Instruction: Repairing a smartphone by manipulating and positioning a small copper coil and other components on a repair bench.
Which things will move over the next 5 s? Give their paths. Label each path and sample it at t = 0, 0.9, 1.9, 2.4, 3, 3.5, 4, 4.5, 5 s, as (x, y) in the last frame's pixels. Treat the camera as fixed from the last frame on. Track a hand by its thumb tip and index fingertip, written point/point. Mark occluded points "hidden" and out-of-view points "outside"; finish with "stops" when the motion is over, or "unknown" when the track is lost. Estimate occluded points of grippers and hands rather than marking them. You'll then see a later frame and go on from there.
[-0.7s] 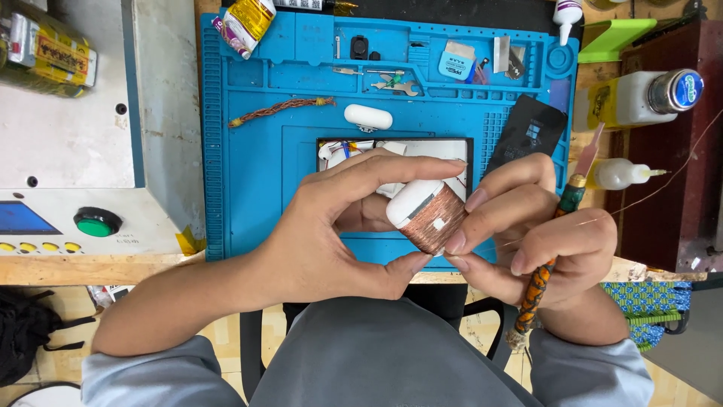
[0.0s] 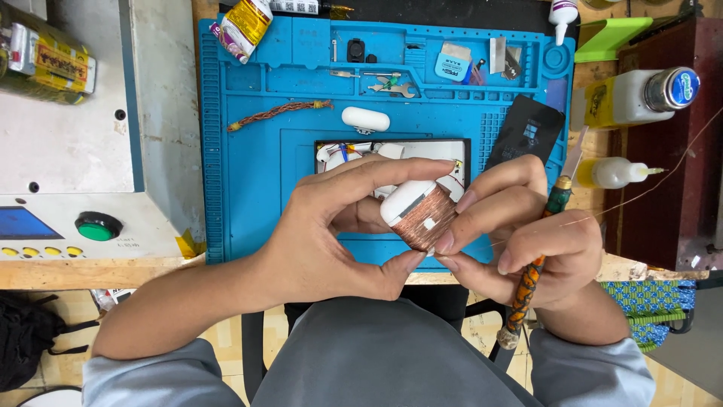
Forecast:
white earbud case wrapped in copper wire: (420, 214) (421, 211) (422, 210) (421, 213) (419, 212) (416, 192) (386, 125) (407, 151) (413, 182)
craft knife with orange and black patterned handle: (543, 239) (543, 235) (542, 236) (543, 240) (541, 239) (554, 234) (664, 310) (595, 288) (572, 267)
left hand: (422, 260)/(441, 171) (427, 253)/(444, 164) (425, 254)/(442, 160) (427, 254)/(443, 164) (423, 254)/(438, 158) (416, 236)/(426, 133) (390, 165)/(382, 63) (409, 183)/(410, 94) (412, 224)/(418, 131)
right hand: (446, 256)/(509, 263) (448, 250)/(511, 257) (449, 246)/(511, 255) (446, 248)/(511, 258) (444, 250)/(507, 259) (475, 236)/(518, 222) outside/(625, 233) (578, 243)/(553, 231) (544, 230)/(537, 222)

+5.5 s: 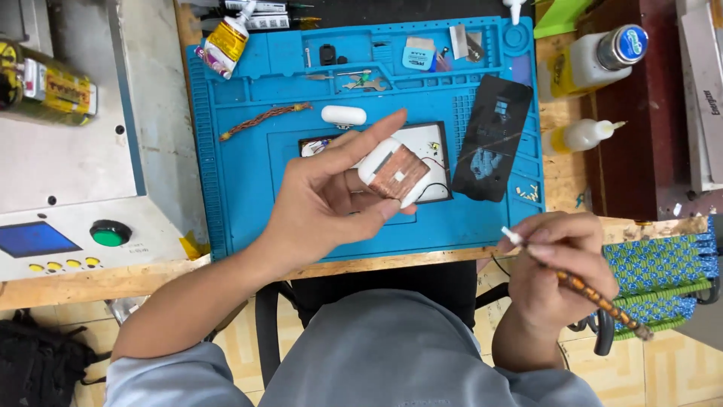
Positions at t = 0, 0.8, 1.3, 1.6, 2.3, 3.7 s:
white earbud case wrapped in copper wire: (394, 173) (394, 187) (394, 184) (395, 184) (396, 185) (403, 198)
craft knife with orange and black patterned handle: (574, 283) (487, 289) (485, 290) (486, 290) (522, 263) (481, 224)
left hand: (397, 212)/(393, 124) (396, 225)/(399, 130) (398, 223)/(398, 128) (398, 223)/(400, 126) (396, 226)/(400, 129) (398, 230)/(418, 144)
right hand: (539, 254)/(531, 243) (453, 282)/(457, 260) (448, 282)/(449, 257) (446, 281)/(446, 255) (519, 254)/(508, 241) (427, 219)/(481, 222)

